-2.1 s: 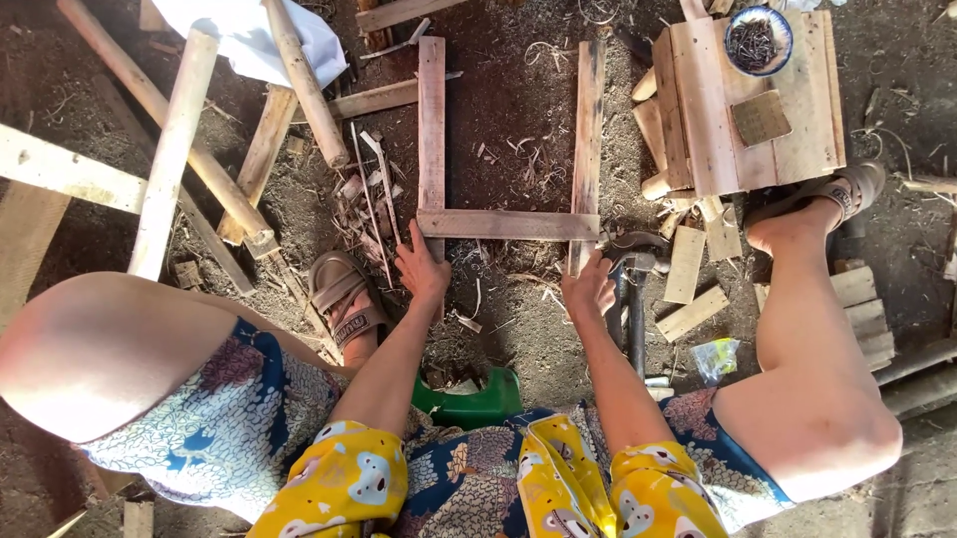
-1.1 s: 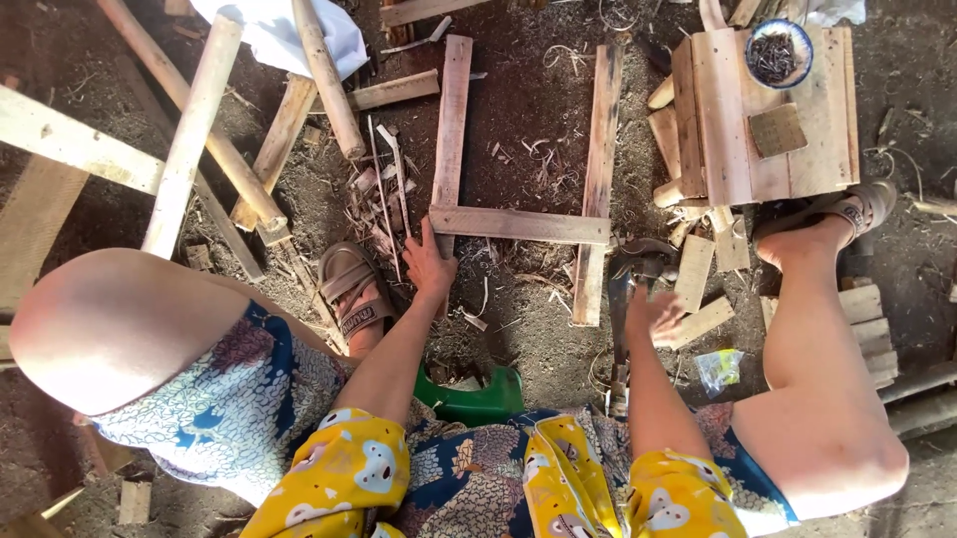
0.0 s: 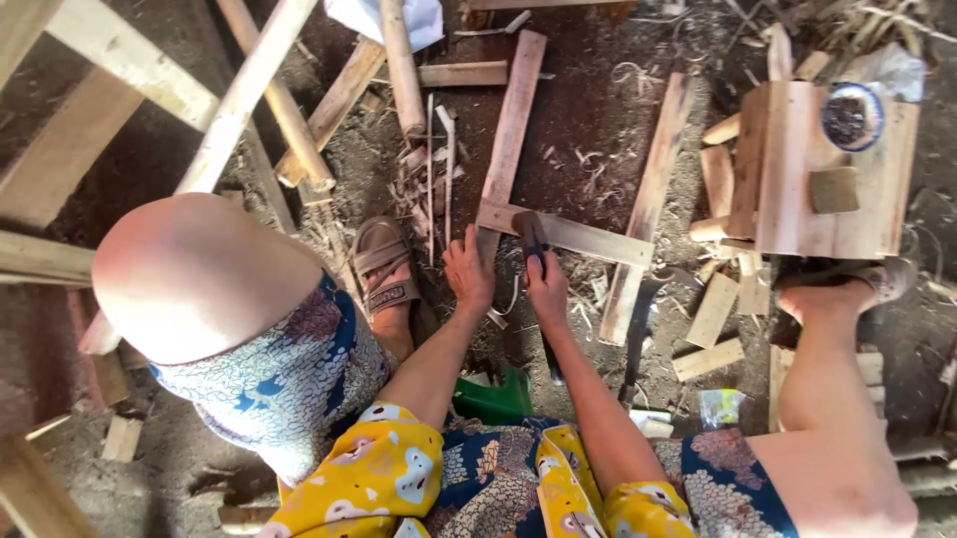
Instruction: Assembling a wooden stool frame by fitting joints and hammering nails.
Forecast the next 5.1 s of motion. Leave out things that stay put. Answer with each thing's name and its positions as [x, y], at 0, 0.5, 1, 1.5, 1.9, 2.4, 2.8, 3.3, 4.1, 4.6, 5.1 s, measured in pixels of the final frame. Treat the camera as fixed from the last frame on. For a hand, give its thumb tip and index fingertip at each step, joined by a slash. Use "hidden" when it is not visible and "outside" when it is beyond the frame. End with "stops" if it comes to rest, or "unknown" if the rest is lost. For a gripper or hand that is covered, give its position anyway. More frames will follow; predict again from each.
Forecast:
dark claw hammer: [540, 281] [534, 270] [534, 253] [562, 264] [540, 257] [561, 279] [658, 307] [680, 328] stops
left hand: [485, 259]/[472, 227] [483, 262]/[474, 233] [481, 266]/[469, 238] [495, 263]/[499, 219] [493, 259]/[497, 210] [492, 216]/[486, 210] [499, 214]/[491, 209] [501, 214]/[492, 205] [497, 224]/[477, 212] [485, 264]/[466, 253] [481, 271]/[463, 270]
right hand: [534, 254]/[530, 268] [524, 239]/[526, 251] [521, 227]/[528, 223] [569, 219]/[554, 224] [544, 224]/[530, 236] [569, 232]/[555, 245] [654, 287]/[663, 294] [648, 260]/[662, 256] [636, 255]/[643, 259] [629, 280]/[638, 278] [619, 294]/[636, 303]

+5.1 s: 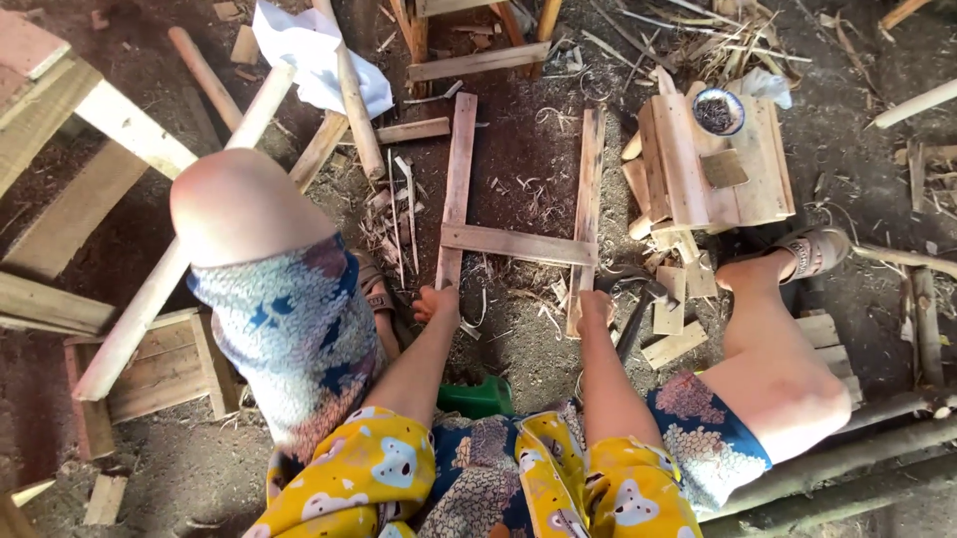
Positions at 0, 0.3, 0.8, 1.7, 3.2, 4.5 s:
H-shaped wooden frame: [517, 244] [518, 238] [516, 264] [506, 182] [489, 147] [487, 144]
left hand: [452, 290]/[435, 293] [435, 267]/[432, 279] [410, 284]/[424, 296] [397, 214]/[410, 220] [391, 156]/[395, 173] [448, 196]/[405, 194]
right hand: [577, 292]/[596, 301] [590, 277]/[603, 295] [572, 359]/[575, 347] [605, 197]/[586, 205] [573, 181]/[577, 195] [818, 243]/[829, 223]

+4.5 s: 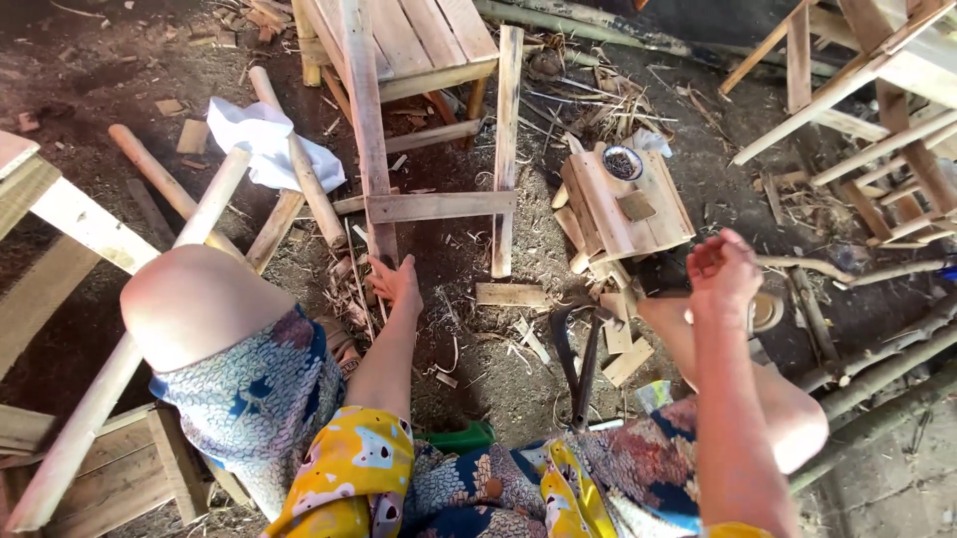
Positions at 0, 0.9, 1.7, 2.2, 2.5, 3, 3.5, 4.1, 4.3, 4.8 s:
H-shaped wooden frame: [441, 205] [444, 204] [448, 195] [461, 196] [473, 185] [484, 199] [484, 200] [476, 204] stops
left hand: [411, 255]/[369, 257] [383, 251]/[348, 251] [383, 122]/[329, 116] [406, 118]/[388, 126] [427, 125]/[398, 119] [410, 139]/[380, 122] [414, 142]/[384, 123] [403, 167]/[393, 147] [398, 166]/[392, 147] [396, 173]/[388, 152]
right hand: [723, 249]/[726, 233] [749, 183]/[745, 167] [513, 140]/[546, 133] [505, 138]/[530, 140] [526, 138]/[558, 131] [536, 144]/[589, 131] [532, 146]/[586, 133] [527, 169]/[562, 157] [527, 174]/[566, 161] [524, 183]/[561, 163]

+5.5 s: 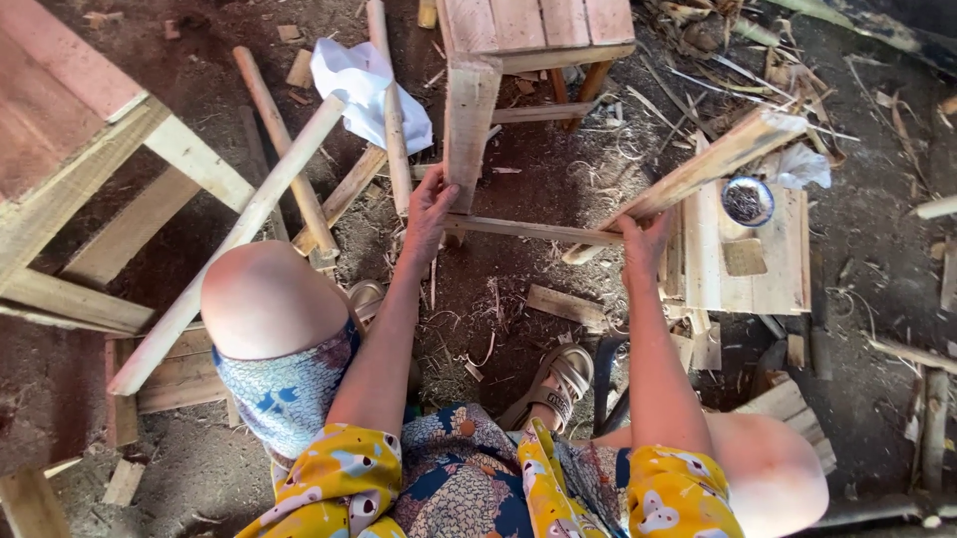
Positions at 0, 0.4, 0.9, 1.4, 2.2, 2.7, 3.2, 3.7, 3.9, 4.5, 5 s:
H-shaped wooden frame: [534, 230] [535, 227] [536, 225] [534, 246] [535, 223] [533, 226] [528, 219] [528, 215] [526, 209] [524, 225] [524, 228]
round pale wooden pole: [396, 142] [396, 142] [396, 142] [396, 142] [396, 142] [396, 142] [396, 142] [394, 127] [392, 130] [395, 167] [396, 177]
left hand: [461, 184]/[460, 161] [459, 180]/[459, 157] [458, 182]/[459, 164] [455, 178]/[455, 167] [462, 189]/[459, 165] [418, 235]/[415, 216] [401, 185]/[383, 191] [416, 213]/[395, 201] [408, 231]/[391, 212] [391, 269]/[378, 260] [347, 265]/[340, 256]
right hand: [611, 218]/[653, 194] [629, 204]/[657, 189] [631, 200]/[655, 186] [635, 191]/[652, 182] [632, 197]/[666, 182] [616, 185]/[663, 187] [619, 184]/[660, 187] [617, 175]/[652, 180] [620, 177]/[656, 179] [621, 193]/[664, 189] [617, 199]/[666, 187]

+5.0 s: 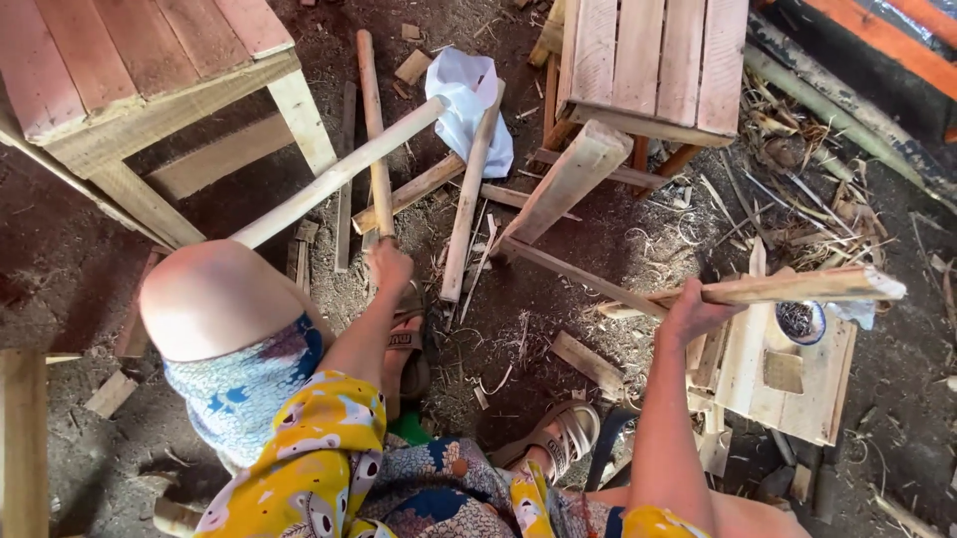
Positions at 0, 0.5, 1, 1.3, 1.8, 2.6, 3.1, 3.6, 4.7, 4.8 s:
round pale wooden pole: [471, 191] [471, 191] [471, 191] [473, 180] [494, 164] [559, 113] [566, 111] [568, 99] [576, 84] [578, 84]
left hand: [398, 258]/[393, 247] [353, 271]/[331, 265] [456, 250]/[461, 230] [461, 279]/[451, 237] [496, 257]/[477, 238] [542, 208]/[522, 181] [536, 191]/[522, 174] [541, 157]/[538, 154] [557, 140]/[554, 140] [556, 151]/[552, 148]
right hand: [687, 279]/[738, 283] [680, 276]/[732, 283] [684, 279]/[732, 286] [684, 282]/[732, 289] [686, 295]/[728, 301] [691, 289]/[724, 295] [692, 280]/[721, 288] stops

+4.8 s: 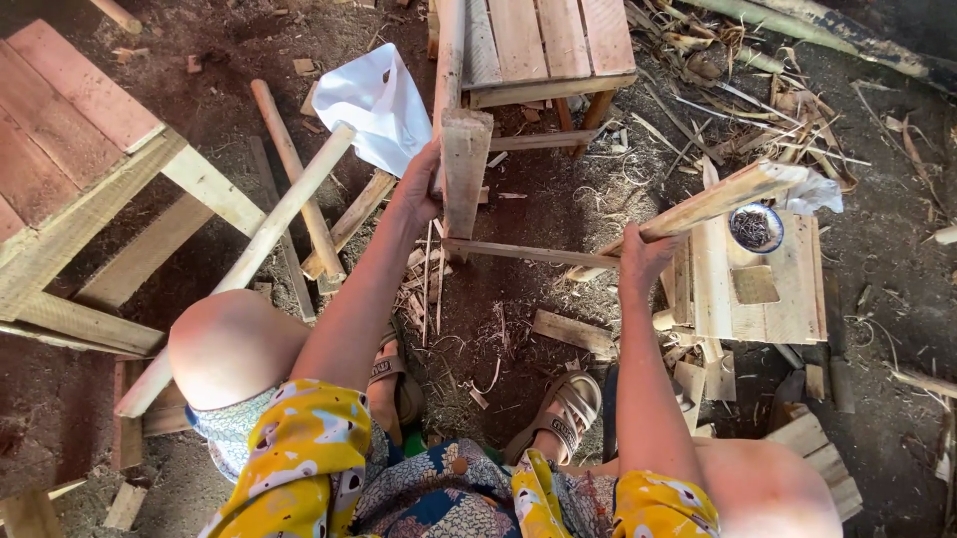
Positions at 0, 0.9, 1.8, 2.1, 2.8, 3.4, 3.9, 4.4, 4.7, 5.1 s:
round pale wooden pole: [449, 67] [463, 60] [434, 73] [484, 67] [465, 104] stops
left hand: [450, 139]/[452, 136] [467, 170]/[470, 156] [397, 139]/[391, 132] [439, 131]/[441, 98] [486, 142]/[472, 112] [485, 138]/[475, 106] [479, 216]/[469, 193] [480, 164]/[470, 143] [477, 164]/[473, 140] [480, 132]/[471, 104]
right hand: [615, 223]/[650, 220] [620, 226]/[658, 219] [610, 215]/[664, 212] [629, 205]/[698, 201] [627, 203]/[678, 195] [637, 186]/[712, 174] [607, 244]/[643, 229] [629, 210]/[688, 192] [602, 318]/[623, 305] [578, 359]/[575, 319]

